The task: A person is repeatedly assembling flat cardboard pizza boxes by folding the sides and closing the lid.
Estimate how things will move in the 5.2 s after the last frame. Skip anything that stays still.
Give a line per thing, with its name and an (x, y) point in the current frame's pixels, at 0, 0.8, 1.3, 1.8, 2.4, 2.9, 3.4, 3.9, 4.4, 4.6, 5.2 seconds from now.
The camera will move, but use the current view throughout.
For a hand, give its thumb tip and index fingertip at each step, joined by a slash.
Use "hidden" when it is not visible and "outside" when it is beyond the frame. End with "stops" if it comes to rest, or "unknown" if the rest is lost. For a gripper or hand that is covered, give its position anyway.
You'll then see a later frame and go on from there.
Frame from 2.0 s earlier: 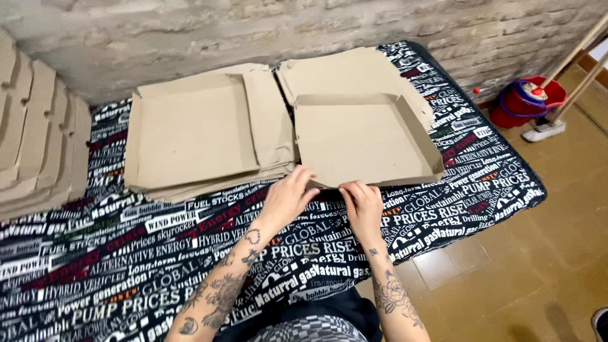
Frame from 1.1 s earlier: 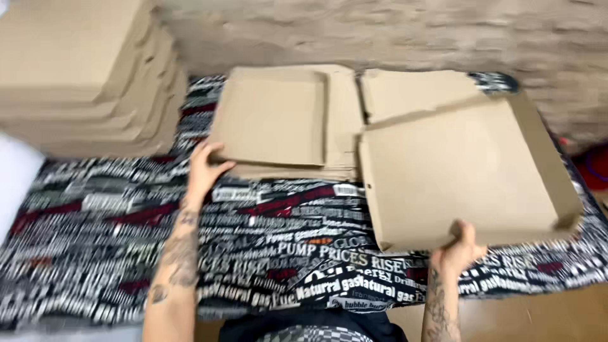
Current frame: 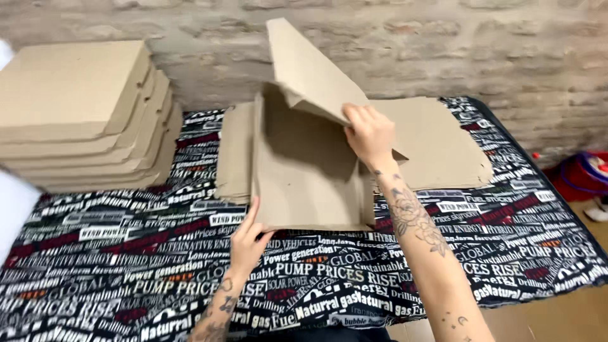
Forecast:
cardboard pizza box lid: (318, 81) (292, 165) (333, 96) (291, 150) (301, 168) (309, 169) (309, 173) (293, 184) (91, 91) (15, 95) (37, 72)
cardboard pizza box base: (309, 171) (287, 213) (306, 167) (303, 198) (279, 228) (303, 226) hidden hidden hidden hidden hidden
left hand: (274, 229)/(269, 230) (271, 221)/(260, 215) (270, 229)/(254, 236) (271, 224)/(257, 219) (267, 226)/(227, 199) (267, 225)/(249, 200) (268, 231)/(249, 199) (233, 220)/(223, 198) (81, 202)/(23, 193) (67, 149)/outside (120, 111)/(85, 100)
right hand: (350, 125)/(344, 111) (310, 186)/(303, 179) (369, 111)/(375, 105) (321, 171)/(309, 155) (318, 239)/(301, 206) (358, 237)/(367, 188) (353, 239)/(356, 214) (344, 224)/(353, 199) (354, 224)/(356, 201) (355, 222)/(359, 204) (351, 230)/(358, 210)

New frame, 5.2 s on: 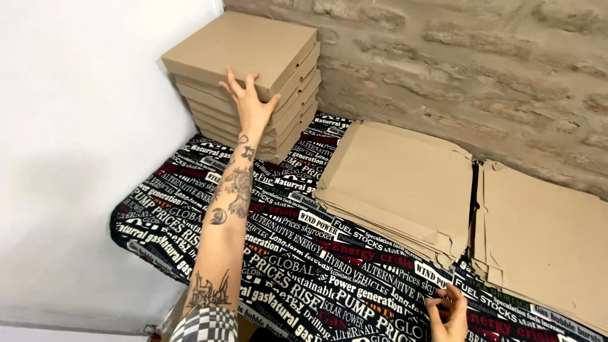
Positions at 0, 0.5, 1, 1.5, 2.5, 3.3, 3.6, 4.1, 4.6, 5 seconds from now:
cardboard pizza box lid: (242, 49) (275, 95) stops
cardboard pizza box base: (399, 185) (399, 185) (399, 185) (400, 179) (406, 203) (421, 228) (422, 229) (424, 229) (431, 226) (431, 236)
left hand: (278, 96)/(260, 79) (320, 116)/(288, 85) (423, 250)/(410, 204) (396, 231)/(406, 211) (365, 186)/(352, 177) (340, 258)/(343, 259) (341, 254)/(341, 254) (341, 249)/(340, 249) (347, 226)/(346, 224) (380, 315)/(383, 289)
right hand: (429, 302)/(448, 285) (412, 269)/(431, 245) (415, 265)/(432, 247) (413, 265)/(425, 243) (409, 284)/(407, 270) (414, 290)/(415, 288) (414, 290)/(414, 289) (416, 291)/(413, 290) (423, 297)/(427, 297) (387, 314)/(391, 294)

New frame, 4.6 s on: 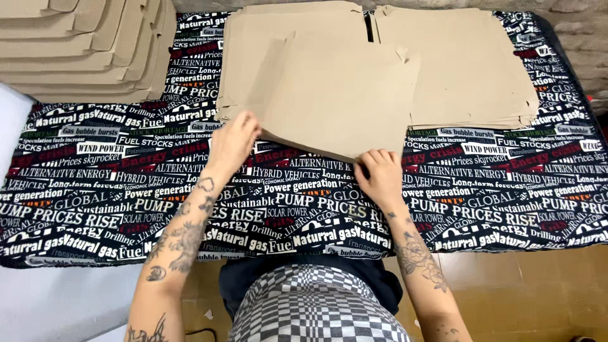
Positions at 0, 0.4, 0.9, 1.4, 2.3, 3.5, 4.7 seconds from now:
cardboard pizza box base: (340, 97) (340, 107) (338, 100) (348, 105) (330, 107) (287, 87) (252, 63)
left hand: (262, 133)/(260, 131) (321, 198)/(316, 175) (277, 173)/(280, 171) (282, 149)/(280, 148) (286, 183)/(288, 182) (235, 148)/(227, 145) (400, 117)/(410, 91)
right hand: (352, 165)/(355, 164) (324, 193)/(322, 176) (348, 153)/(350, 154) (342, 164)/(340, 163) (352, 164)/(349, 163) (417, 128)/(423, 117) (428, 115)/(427, 114)

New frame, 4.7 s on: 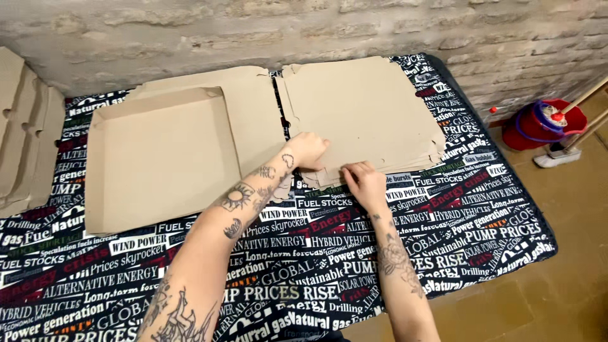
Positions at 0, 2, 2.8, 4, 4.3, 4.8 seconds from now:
cardboard pizza box lid: (361, 116) (269, 154) (226, 262) (231, 248) (234, 234) (238, 235)
right hand: (344, 169)/(342, 167) (356, 204)/(368, 182) (318, 258)/(335, 222) (278, 289)/(274, 291) (282, 287)/(280, 284) (256, 325)/(256, 308)

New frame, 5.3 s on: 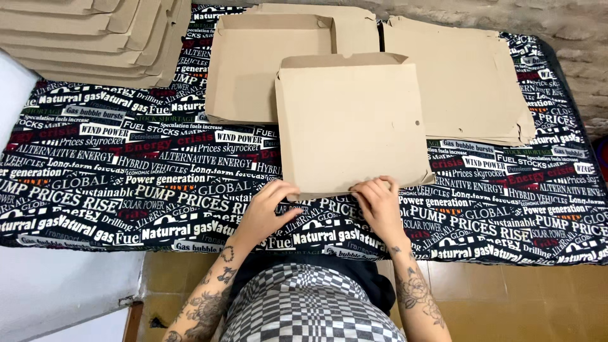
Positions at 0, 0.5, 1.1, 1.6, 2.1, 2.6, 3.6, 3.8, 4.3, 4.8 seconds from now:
cardboard pizza box base: (257, 65) (257, 65) (257, 65) (257, 65) (257, 65) (257, 65) (271, 67) (278, 82) (276, 79) (261, 86)
cardboard pizza box lid: (351, 125) (329, 137) (328, 126) (340, 118) (351, 122) (345, 134) (486, 140) (498, 98) (439, 35) outside
left hand: (301, 208)/(300, 195) (245, 145)/(246, 143) (293, 215)/(294, 211) (289, 199)/(288, 201) (298, 191)/(295, 191) (286, 204)/(284, 201) (236, 124)/(218, 125) (239, 138)/(222, 142) (243, 145)/(223, 157) (259, 150)/(247, 156)
right hand: (352, 194)/(350, 193) (408, 193)/(394, 173) (372, 177)/(370, 178) (372, 180)/(369, 182) (370, 191)/(366, 190) (416, 193)/(440, 180) (525, 226)/(570, 213) (546, 182)/(599, 156) (498, 67)/(521, 7) (311, 52)/outside

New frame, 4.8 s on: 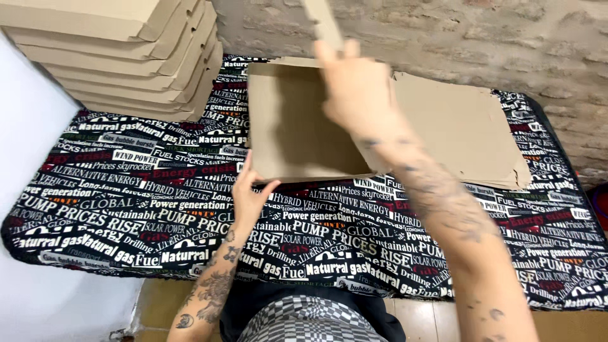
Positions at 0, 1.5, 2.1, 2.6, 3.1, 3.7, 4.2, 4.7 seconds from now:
cardboard pizza box lid: (337, 43) (314, 131) (318, 133) (280, 137) (274, 156) (278, 168) (266, 194) (274, 165)
left hand: (278, 181)/(267, 185) (275, 190)/(259, 141) (278, 169)/(256, 140) (282, 174)/(232, 178) (238, 187)/(212, 171) (208, 181)/(208, 159) (181, 152)/(193, 140) (137, 142)/(170, 131)
right hand: (335, 99)/(327, 57) (372, 179)/(371, 140) (379, 167)/(380, 153) (301, 200)/(312, 186) (349, 175)/(345, 172) (342, 192)/(342, 167) (402, 144)/(363, 151) (354, 147)/(351, 132)

